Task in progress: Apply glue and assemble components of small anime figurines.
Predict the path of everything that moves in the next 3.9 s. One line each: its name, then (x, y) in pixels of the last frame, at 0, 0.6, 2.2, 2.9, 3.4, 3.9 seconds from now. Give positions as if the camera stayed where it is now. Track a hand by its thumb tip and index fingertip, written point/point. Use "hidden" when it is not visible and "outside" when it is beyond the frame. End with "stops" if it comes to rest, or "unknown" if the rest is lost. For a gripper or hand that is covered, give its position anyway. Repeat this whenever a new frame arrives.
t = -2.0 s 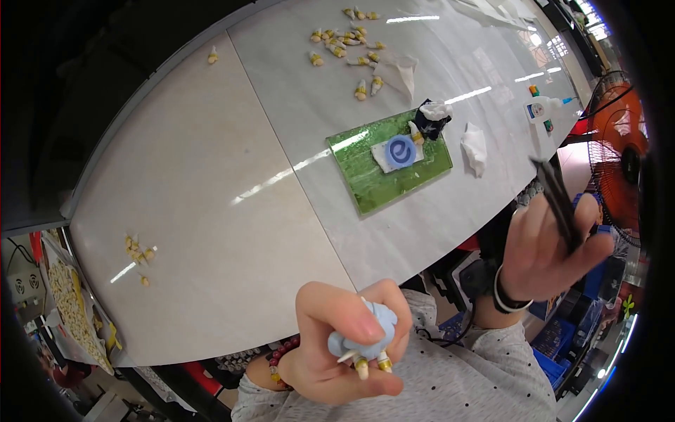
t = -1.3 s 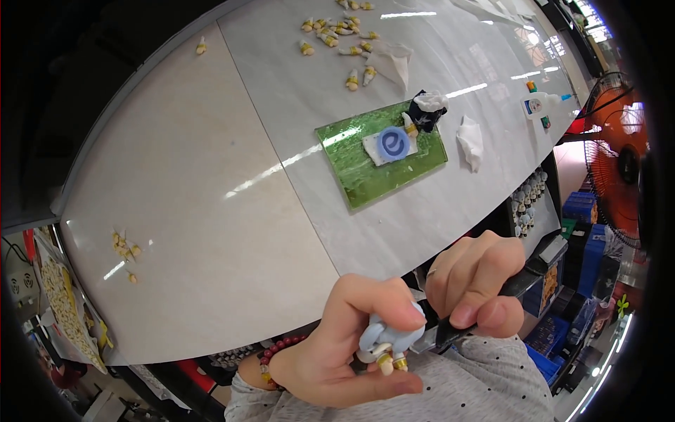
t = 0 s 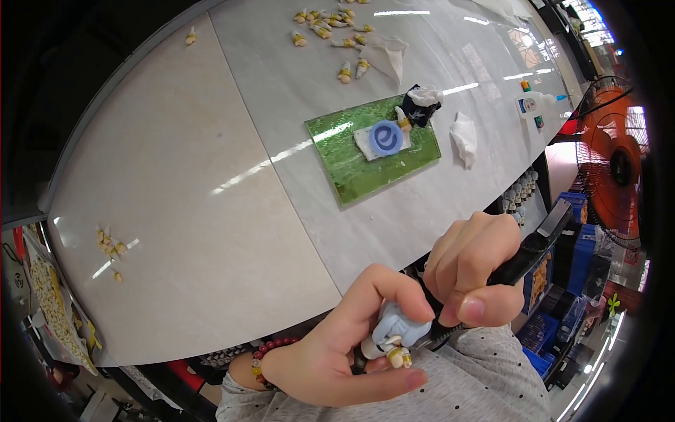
black utility knife: (506, 274) (496, 286) (511, 279) stops
right hand: (453, 312)/(472, 307) (478, 302)/(475, 307) (454, 311)/(472, 311) unknown

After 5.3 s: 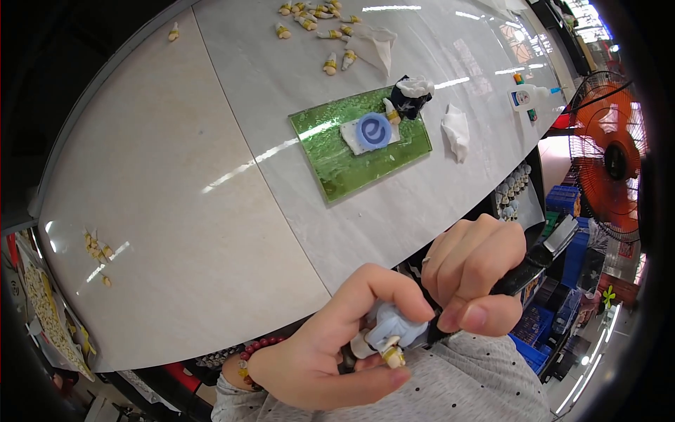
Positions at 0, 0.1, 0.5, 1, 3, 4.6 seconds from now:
blue-haired anime figurine: (390, 333) (390, 333) (389, 331) (395, 333) (390, 332) (560, 197)
black utility knife: (510, 283) (510, 284) (500, 284) (510, 283) (554, 209) (484, 121)
right hand: (448, 319)/(467, 313) (452, 318)/(467, 313) (465, 310)/(465, 314) (456, 315)/(473, 313) (531, 156)/(535, 154) (551, 205)/(554, 202)

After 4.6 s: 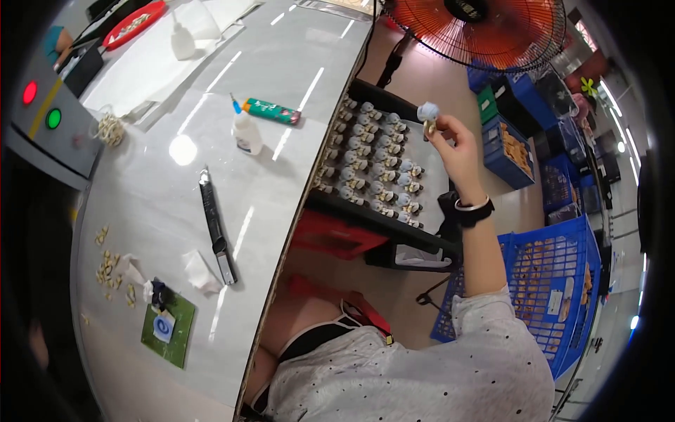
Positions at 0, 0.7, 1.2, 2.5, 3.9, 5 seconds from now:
blue-haired anime figurine: (428, 117) (411, 157) hidden hidden hidden hidden
blue-haired anime figurine: hidden hidden hidden outside (182, 418) outside
glue bottle with blue needle tip: (246, 131) (246, 131) (246, 131) (212, 380) outside (237, 153)
right hand: (426, 136)/(429, 127) (420, 160)/(417, 155) (402, 158)/(402, 154) (221, 402)/(207, 372) outside/(213, 417) (243, 150)/(259, 104)

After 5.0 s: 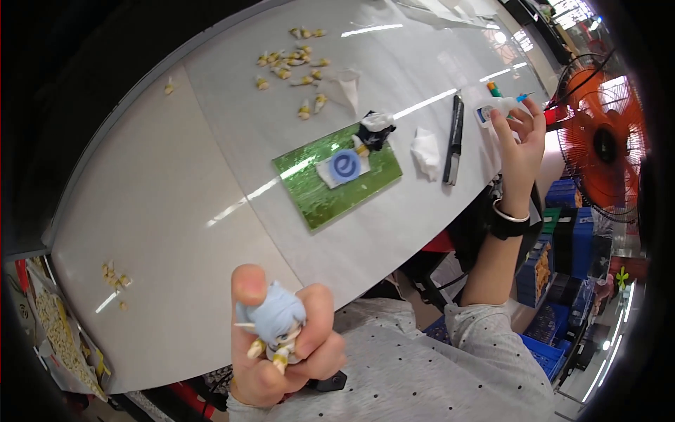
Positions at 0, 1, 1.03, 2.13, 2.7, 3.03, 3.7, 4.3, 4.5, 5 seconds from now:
blue-haired anime figurine: (274, 322) (333, 337) (330, 340) (368, 334) (367, 329) (367, 330) (365, 328) (369, 326) stops
black utility knife: (455, 138) (513, 252) (498, 281) (479, 310) (484, 299) hidden hidden (482, 301) (479, 315) (480, 313)
left hand: (280, 374)/(244, 279) (361, 382)/(309, 314) (366, 381)/(312, 316) (389, 370)/(373, 302) (385, 372)/(381, 299) (382, 372)/(379, 300) (383, 367)/(378, 300) (383, 375)/(372, 301) (388, 379)/(374, 304) (388, 377)/(388, 303)
right hand: (498, 113)/(519, 99) (578, 263)/(531, 249) (567, 290)/(513, 267) (418, 340)/(436, 323) (415, 345)/(432, 323) unknown

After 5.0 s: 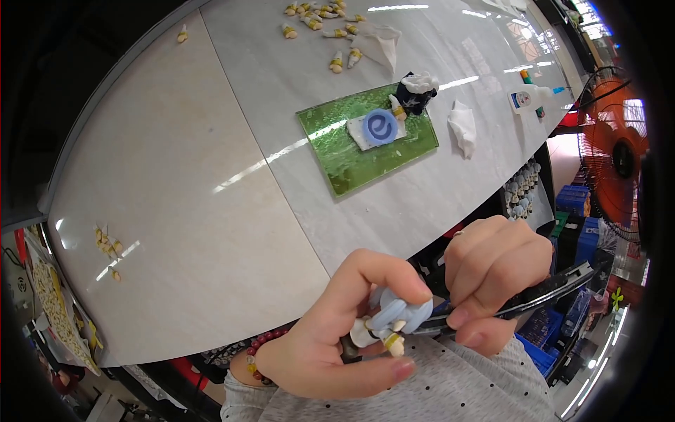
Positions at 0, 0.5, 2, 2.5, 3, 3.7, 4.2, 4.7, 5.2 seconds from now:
blue-haired anime figurine: (393, 318) (362, 302) (571, 203) (523, 193) (549, 176) hidden hidden hidden hidden
blue-haired anime figurine: hidden hidden hidden hidden hidden (344, 328) (314, 299) (303, 284) (301, 286)
black utility knife: (509, 307) (557, 204) (489, 116) stops
glue bottle with blue needle tip: (528, 98) (528, 98) (528, 98) (528, 98) (528, 98) (538, 240) (493, 258) (471, 317) (474, 328)
left hand: (404, 372)/(415, 289) (351, 354)/(367, 251) outside unknown
right hand: (445, 331)/(468, 318) (539, 158)/(546, 148) (564, 204)/(566, 200) (526, 206)/(527, 203) (549, 179)/(555, 172) (557, 266)/(492, 196) (508, 281)/(479, 209) (488, 389)/(456, 290) (492, 381)/(466, 306)

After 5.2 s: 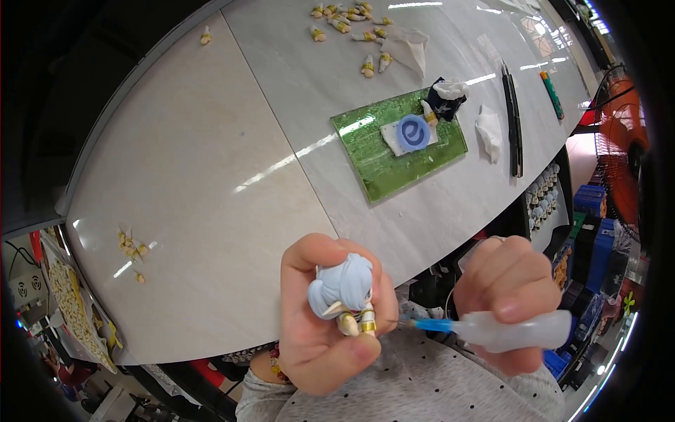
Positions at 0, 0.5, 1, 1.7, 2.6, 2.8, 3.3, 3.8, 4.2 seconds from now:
blue-haired anime figurine: (345, 291) (345, 306) (343, 324) (390, 342) (405, 331) (409, 328) (412, 324) stops
black utility knife: (514, 120) (514, 120) (514, 120) (616, 194) (517, 309) (523, 301) (529, 302) (525, 299) (520, 298)
glue bottle with blue needle tip: (506, 331) (586, 121) (560, 104) stops
left hand: (373, 346)/(331, 245) (349, 366)/(349, 250) (359, 390)/(341, 274) (416, 382)/(390, 303) (423, 368)/(420, 300) (424, 370)/(431, 301) (422, 375)/(426, 304) (423, 377)/(424, 303) (428, 374)/(431, 301)
right hand: (516, 382)/(499, 310) (586, 122)/(591, 111) (545, 109)/(552, 92) (626, 260)/(626, 173) (456, 336)/(472, 324) (460, 332)/(475, 324) (459, 332)/(483, 322) (456, 331)/(476, 321) (475, 318)/(488, 314)

